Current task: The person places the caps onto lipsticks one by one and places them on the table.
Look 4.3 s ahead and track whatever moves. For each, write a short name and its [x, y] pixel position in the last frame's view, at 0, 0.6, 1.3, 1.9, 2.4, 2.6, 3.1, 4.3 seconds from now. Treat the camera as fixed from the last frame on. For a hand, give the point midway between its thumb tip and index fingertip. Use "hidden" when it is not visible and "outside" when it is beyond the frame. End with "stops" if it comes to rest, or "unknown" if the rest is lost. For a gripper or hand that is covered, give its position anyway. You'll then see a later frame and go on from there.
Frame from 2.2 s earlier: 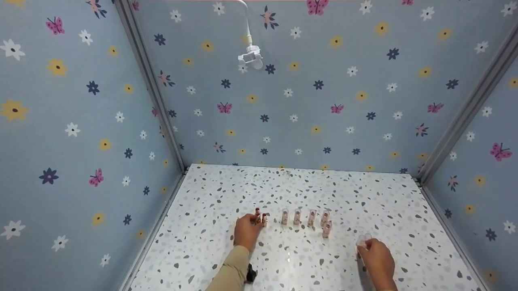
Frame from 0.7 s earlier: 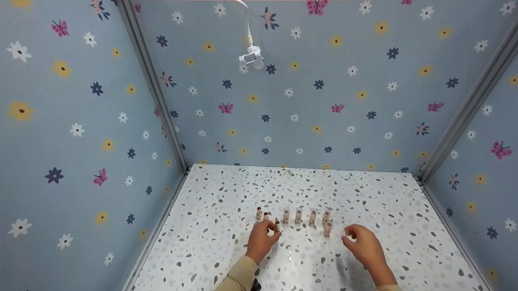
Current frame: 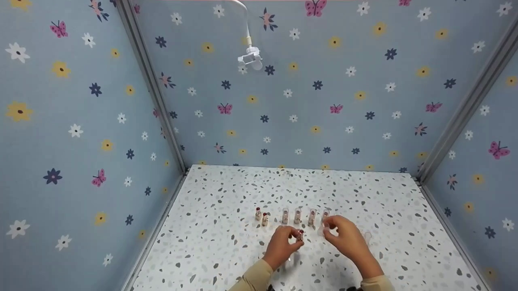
pink lipstick tube: [299, 236] [307, 239] [308, 239] [308, 239] [309, 241] [311, 242] [309, 234] [312, 228]
clear plastic lipstick cap: [321, 230] [310, 230] [310, 233] [310, 234] [311, 236] [313, 238] [310, 228] [313, 224]
left hand: [295, 236] [303, 239] [304, 236] [304, 237] [306, 239] [308, 240] [304, 232] [308, 226]
right hand: [317, 223] [305, 223] [304, 226] [304, 229] [304, 233] [306, 235] [321, 233] [336, 236]

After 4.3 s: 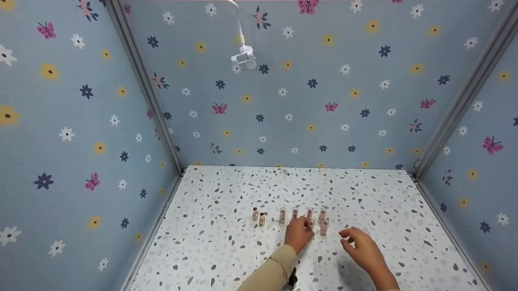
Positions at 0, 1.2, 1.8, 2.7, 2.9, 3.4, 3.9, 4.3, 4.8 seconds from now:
clear plastic lipstick cap: [363, 237] [363, 237] [363, 237] [364, 235] [364, 235] [368, 228] [357, 223] [343, 226] [333, 228]
left hand: [305, 225] [284, 231] [259, 225] [256, 219] [255, 219] [257, 218] stops
right hand: [334, 234] [357, 232] [364, 228] [358, 228] [358, 228] [364, 222] [351, 217] [337, 222] [327, 224]

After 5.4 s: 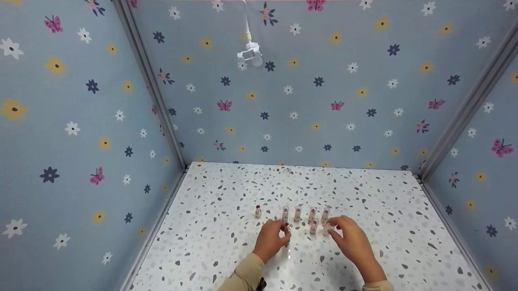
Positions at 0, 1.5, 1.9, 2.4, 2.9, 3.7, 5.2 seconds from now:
pink lipstick tube: [287, 230] [309, 242] [309, 240] [310, 240] [312, 239] [300, 223] [298, 226]
clear plastic lipstick cap: [327, 226] [311, 233] [311, 234] [312, 234] [314, 233] [301, 218] [299, 220]
left hand: [283, 229] [303, 240] [303, 239] [304, 238] [307, 236] [296, 222] [293, 222]
right hand: [322, 222] [304, 228] [304, 229] [305, 229] [307, 227] [319, 224] [332, 223]

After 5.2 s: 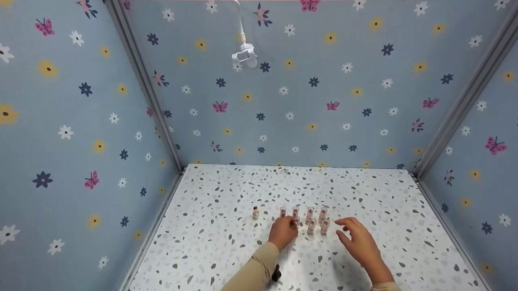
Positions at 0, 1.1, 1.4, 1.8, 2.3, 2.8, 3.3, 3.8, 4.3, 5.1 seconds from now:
pink lipstick tube: [255, 213] [255, 213] [255, 213] [255, 213] [255, 213] [254, 212] [254, 213] [256, 213] [278, 230] [298, 241]
clear plastic lipstick cap: [358, 237] [358, 237] [358, 237] [358, 237] [358, 236] [355, 230] [340, 225] [333, 227] [321, 228] [305, 232]
left hand: [291, 223] [262, 216] [252, 211] [247, 209] [249, 209] [251, 211] [251, 211] [254, 212] [274, 230] [293, 241]
right hand: [330, 223] [350, 226] [351, 227] [350, 229] [353, 231] [348, 225] [335, 221] [326, 223] [315, 224] [298, 226]

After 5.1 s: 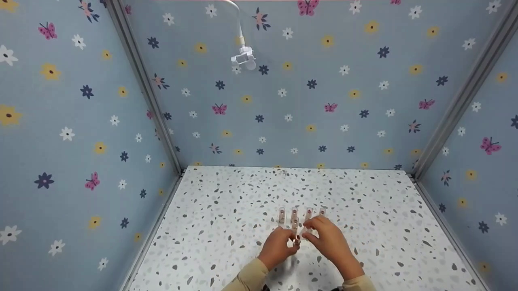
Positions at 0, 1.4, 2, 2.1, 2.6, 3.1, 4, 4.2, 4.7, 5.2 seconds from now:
pink lipstick tube: [297, 241] [297, 240] [298, 239] [298, 239] [298, 238] [289, 229] [280, 225] stops
clear plastic lipstick cap: [303, 231] [300, 233] [300, 233] [300, 233] [299, 232] [290, 223] [281, 221] stops
left hand: [292, 241] [292, 237] [293, 237] [293, 238] [292, 235] [285, 227] [277, 222] stops
right hand: [297, 226] [291, 229] [292, 228] [291, 229] [292, 227] [301, 225] [309, 227] stops

